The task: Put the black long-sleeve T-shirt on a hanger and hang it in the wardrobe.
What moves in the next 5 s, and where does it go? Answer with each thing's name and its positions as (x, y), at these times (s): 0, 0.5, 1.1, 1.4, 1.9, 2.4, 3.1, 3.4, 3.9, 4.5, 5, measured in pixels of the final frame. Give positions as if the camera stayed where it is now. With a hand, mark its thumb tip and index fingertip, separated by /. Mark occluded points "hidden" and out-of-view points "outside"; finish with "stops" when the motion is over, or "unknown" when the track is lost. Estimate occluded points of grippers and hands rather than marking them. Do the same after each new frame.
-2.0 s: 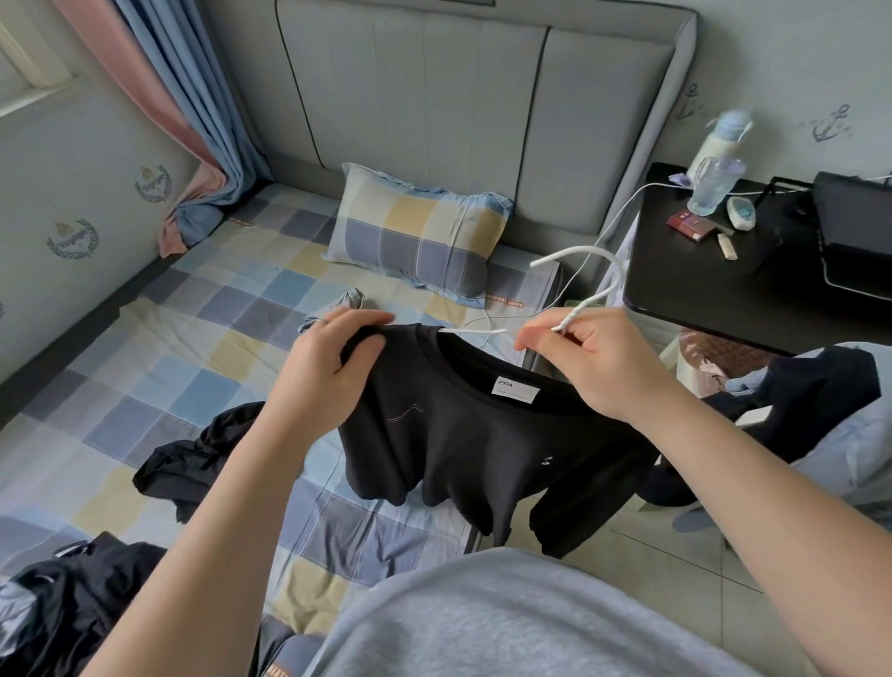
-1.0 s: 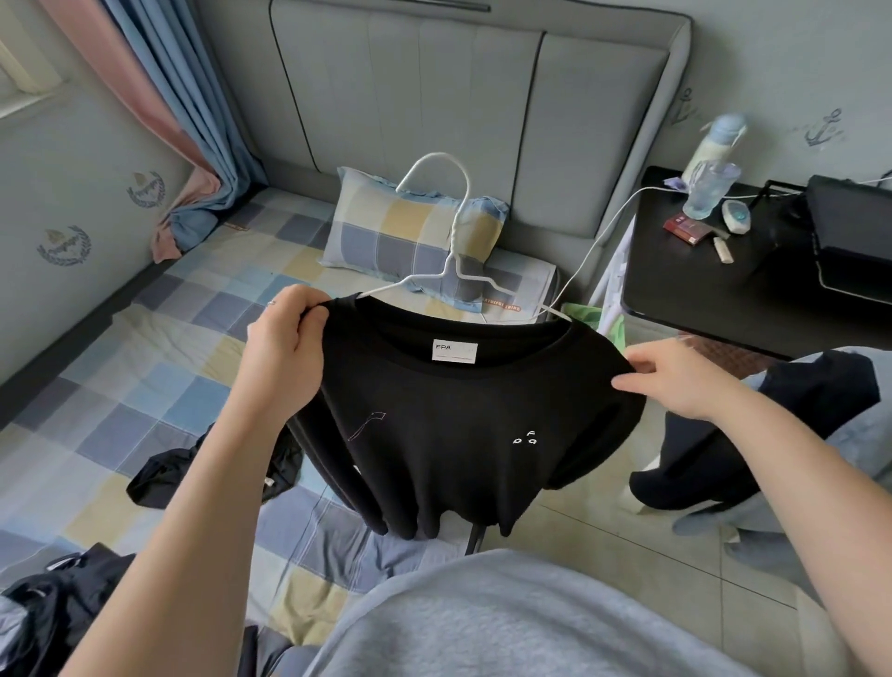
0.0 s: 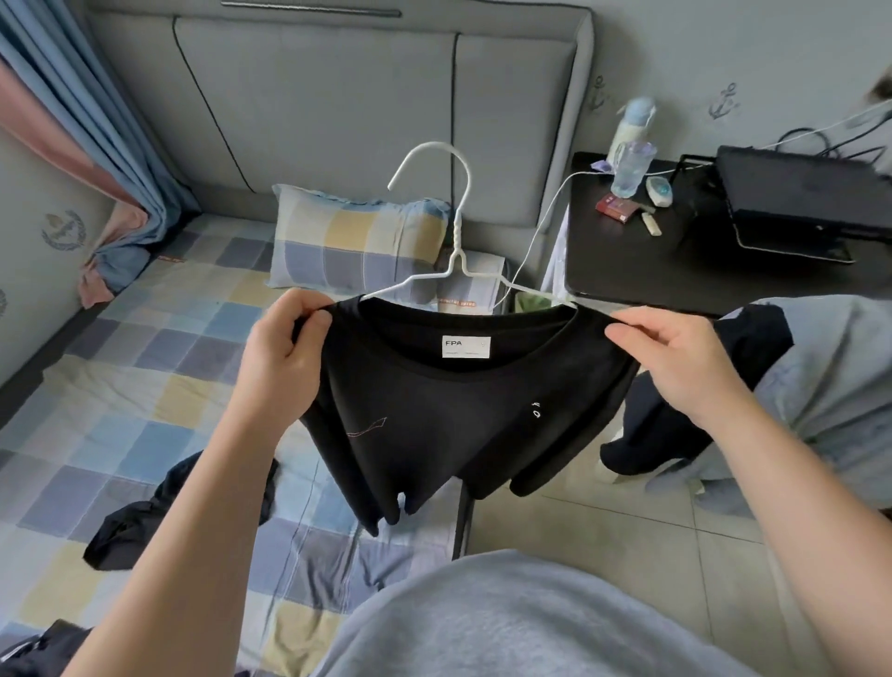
black long-sleeve T-shirt: (453, 405) (637, 478) outside outside outside outside hidden hidden hidden hidden hidden
white wire hanger: (460, 286) (802, 383) outside outside outside hidden hidden hidden hidden hidden hidden
left hand: (320, 312)/(338, 313) (599, 338)/(621, 344) outside outside outside outside unknown
right hand: (604, 329)/(597, 320) outside/(890, 485) outside outside outside unknown

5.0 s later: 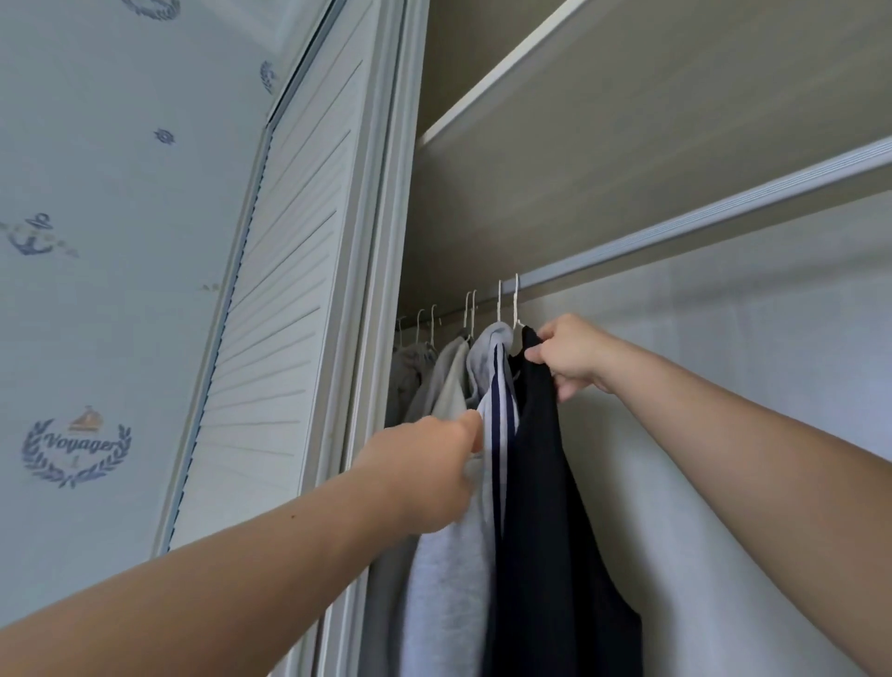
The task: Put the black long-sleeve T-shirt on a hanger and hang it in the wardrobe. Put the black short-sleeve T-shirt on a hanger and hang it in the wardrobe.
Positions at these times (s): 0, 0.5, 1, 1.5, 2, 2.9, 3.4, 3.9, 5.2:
black long-sleeve T-shirt: (557, 558) (504, 636) (504, 636) hidden hidden hidden hidden hidden hidden
left hand: (454, 466)/(473, 443) (336, 485)/(327, 453) unknown
right hand: (530, 357)/(535, 355) (405, 406)/(419, 343) outside unknown

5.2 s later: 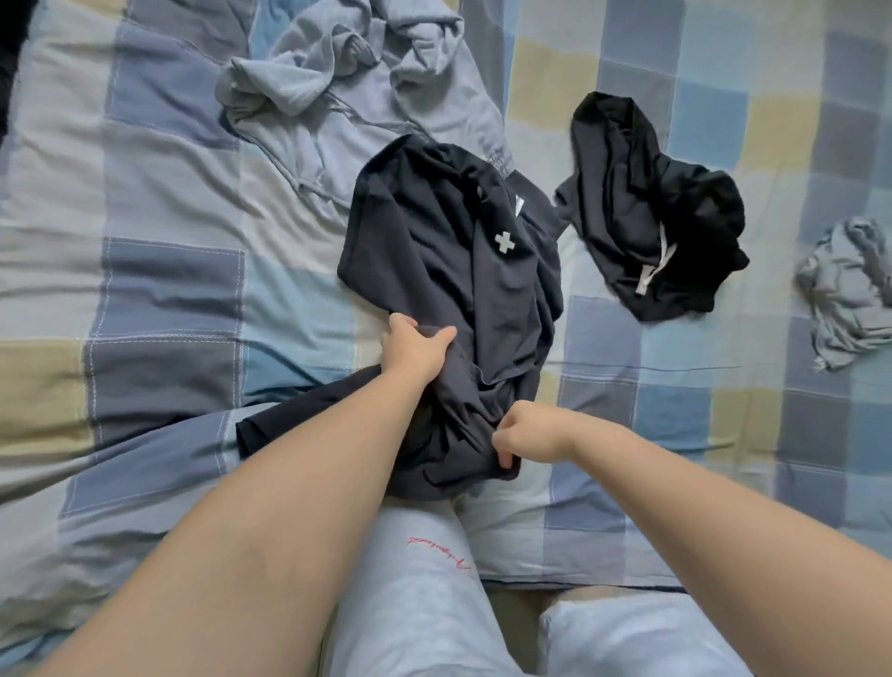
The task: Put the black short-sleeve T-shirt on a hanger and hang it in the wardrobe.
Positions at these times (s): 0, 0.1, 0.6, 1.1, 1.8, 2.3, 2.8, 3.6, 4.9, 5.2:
black short-sleeve T-shirt with white print: (453, 314) (455, 309) (443, 329) (450, 329) (609, 480) hidden hidden hidden hidden hidden
left hand: (450, 330)/(418, 327) (436, 331)/(421, 336) (414, 393)/(383, 415) (363, 414)/(357, 367) (689, 596)/(869, 602) unknown
right hand: (500, 441)/(507, 469) (490, 428)/(501, 461) (459, 329)/(457, 292) (451, 383)/(444, 368) (659, 545)/(695, 550) unknown

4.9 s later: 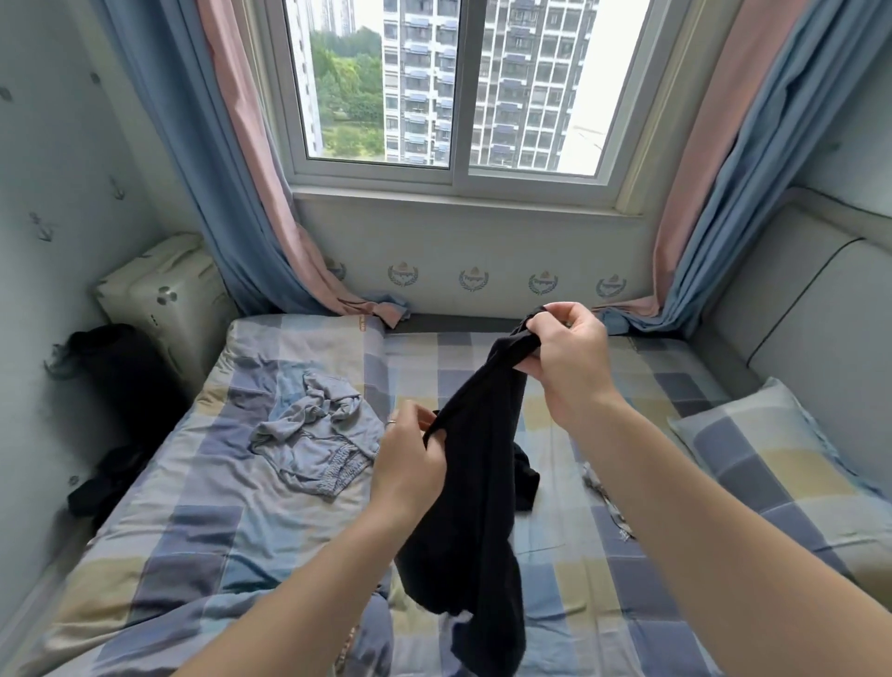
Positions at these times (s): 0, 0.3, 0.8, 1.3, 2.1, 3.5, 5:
black short-sleeve T-shirt with white print: (471, 503) (491, 476) (531, 534) (555, 516) (495, 481) (566, 530) (554, 482)
left hand: (439, 428)/(435, 427) (495, 439)/(483, 419) (532, 457)/(542, 454) (559, 439)/(548, 463) (541, 352)/(540, 359) (576, 514)/(563, 481) (535, 523)/(517, 484)
right hand: (533, 324)/(536, 316) (548, 320)/(555, 313) (562, 333)/(566, 328) (580, 333)/(582, 325) (493, 445)/(522, 392) (585, 367)/(561, 398) (571, 384)/(551, 384)

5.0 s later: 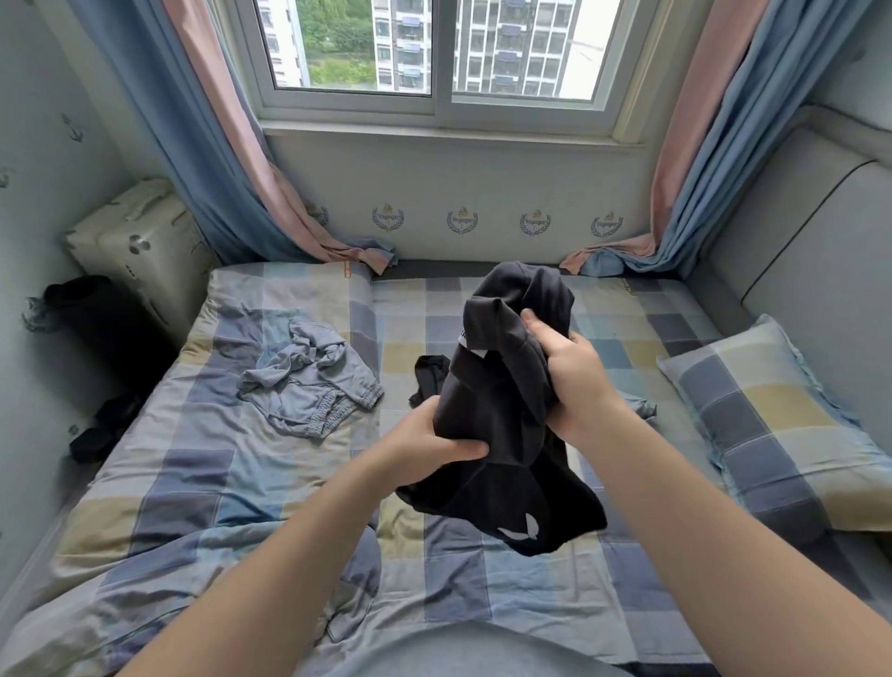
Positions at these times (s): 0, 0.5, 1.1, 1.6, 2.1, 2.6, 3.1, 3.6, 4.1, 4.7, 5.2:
black short-sleeve T-shirt with white print: (505, 412) (450, 444) (409, 491) (485, 474) (516, 482) (415, 497) (446, 484) (422, 556) outside hidden hidden
left hand: (484, 452)/(472, 416) (410, 380)/(430, 380) (435, 354)/(449, 361) (431, 389)/(427, 378) (468, 448)/(479, 441) (390, 382)/(391, 385) (372, 403)/(384, 407) (425, 488)/(397, 495) outside unknown
right hand: (521, 312)/(504, 314) (561, 343)/(548, 347) (423, 477)/(417, 420) (515, 386)/(511, 385) (511, 369)/(502, 356) (535, 419)/(534, 416) (572, 428)/(559, 416) outside outside unknown

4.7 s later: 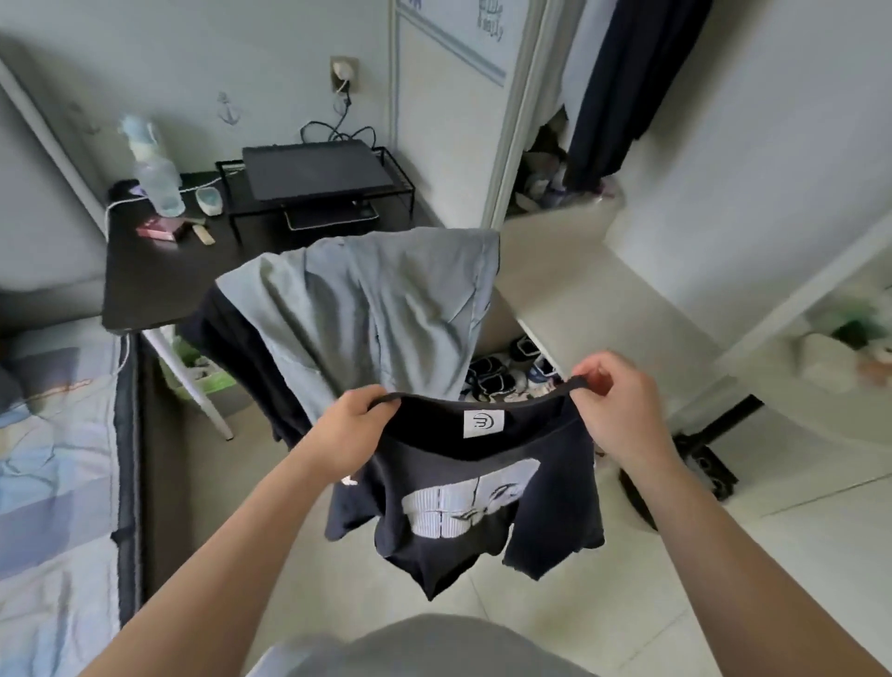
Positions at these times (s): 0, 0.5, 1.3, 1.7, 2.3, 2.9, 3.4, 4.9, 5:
black short-sleeve T-shirt with white print: (471, 496) (548, 263) outside outside outside outside outside outside outside
left hand: (393, 399)/(383, 424) (579, 104)/(563, 138) outside outside outside outside outside unknown
right hand: (579, 394)/(571, 385) (723, 151)/(697, 128) outside unknown

